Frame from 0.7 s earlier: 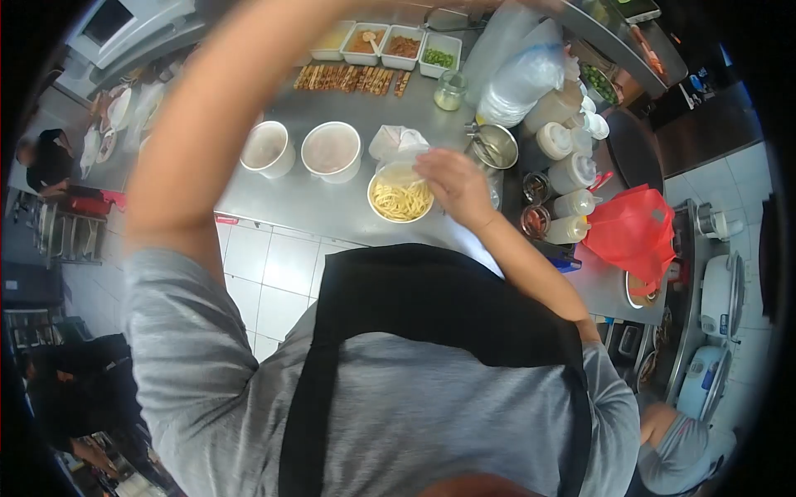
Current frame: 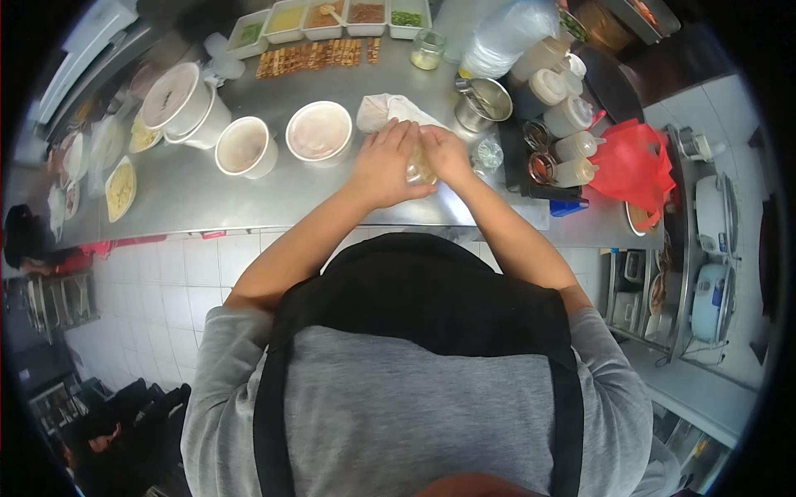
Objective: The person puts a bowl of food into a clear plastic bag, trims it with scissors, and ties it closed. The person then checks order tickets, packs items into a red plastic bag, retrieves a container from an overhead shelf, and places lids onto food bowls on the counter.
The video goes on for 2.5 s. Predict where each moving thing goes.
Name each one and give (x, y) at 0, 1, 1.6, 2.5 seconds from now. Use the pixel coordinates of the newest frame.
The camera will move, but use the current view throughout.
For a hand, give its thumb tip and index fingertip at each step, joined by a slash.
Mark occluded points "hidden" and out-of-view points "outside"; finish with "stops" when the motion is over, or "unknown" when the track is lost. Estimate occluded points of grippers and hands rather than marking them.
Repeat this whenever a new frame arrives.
strip of clear tape: hidden hidden (572, 267) (385, 152)
left hand: (426, 188)/(416, 126) (575, 221)/(576, 232) (570, 205)/(563, 209) (346, 185)/(316, 185)
right hand: (423, 129)/(417, 137) (579, 183)/(585, 177) (571, 309)/(585, 296) (451, 146)/(447, 120)

